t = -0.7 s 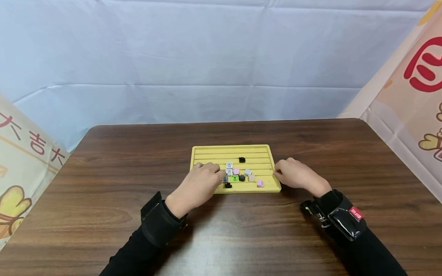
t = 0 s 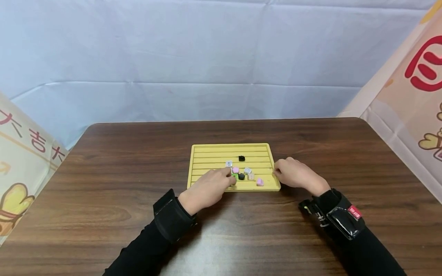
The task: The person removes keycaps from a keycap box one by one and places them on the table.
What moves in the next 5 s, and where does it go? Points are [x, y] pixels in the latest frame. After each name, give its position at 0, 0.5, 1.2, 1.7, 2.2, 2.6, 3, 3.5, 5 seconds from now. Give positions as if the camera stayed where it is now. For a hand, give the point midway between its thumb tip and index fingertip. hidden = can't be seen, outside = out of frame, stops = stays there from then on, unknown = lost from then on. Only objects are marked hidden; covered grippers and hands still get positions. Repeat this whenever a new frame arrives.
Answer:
black keycap: hidden hidden hidden [201, 191] [197, 198] [195, 197] [195, 196] [193, 196] [191, 195]
left hand: [236, 186] [233, 183] [218, 184] [207, 193] [202, 201] [201, 199] [201, 198] [197, 198] [193, 190]

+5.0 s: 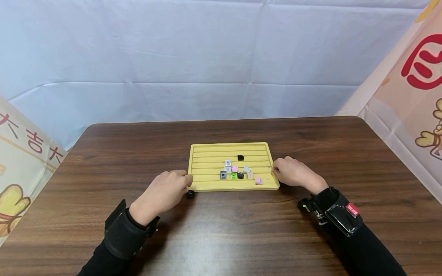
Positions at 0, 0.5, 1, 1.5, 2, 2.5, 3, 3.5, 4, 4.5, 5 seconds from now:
blue-gray keycap: [223, 175] [223, 175] [223, 175] [223, 175] [223, 175] [225, 177] [225, 176] [220, 182] [214, 187] [208, 194] [206, 196]
left hand: [192, 190] [193, 188] [207, 183] [226, 172] [228, 173] [229, 173] [231, 173] [222, 175] [216, 184] [213, 195] [211, 201]

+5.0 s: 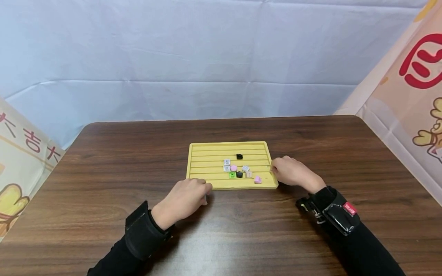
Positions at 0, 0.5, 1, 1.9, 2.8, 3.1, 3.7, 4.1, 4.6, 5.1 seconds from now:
left hand: [210, 201] [210, 199] [206, 197] [205, 193] [209, 196] [208, 194] [206, 194] stops

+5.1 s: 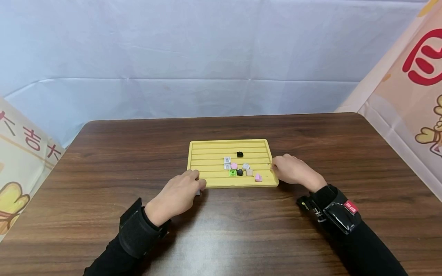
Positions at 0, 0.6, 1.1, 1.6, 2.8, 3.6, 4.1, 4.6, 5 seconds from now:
left hand: [203, 191] [201, 183] [214, 178] [234, 170] [236, 171] [236, 170] [230, 174] [221, 182] [211, 179]

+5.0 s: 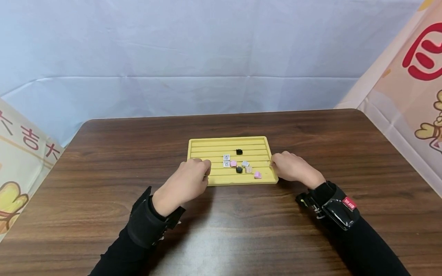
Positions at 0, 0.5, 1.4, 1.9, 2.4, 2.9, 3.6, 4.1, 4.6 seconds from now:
green keycap: hidden [202, 179] hidden hidden hidden hidden hidden [208, 190] [207, 190]
left hand: [210, 177] [207, 178] [214, 190] [220, 194] [220, 191] [219, 188] [216, 189] stops

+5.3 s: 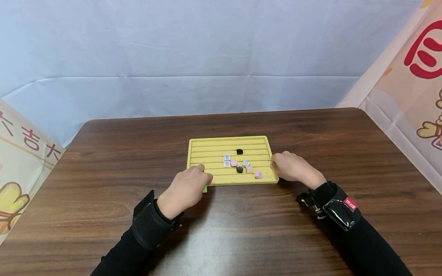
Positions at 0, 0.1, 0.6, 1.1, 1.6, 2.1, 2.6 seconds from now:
left hand: [211, 185] [211, 185] [209, 185] [208, 178] [220, 168] [228, 159] [231, 158]

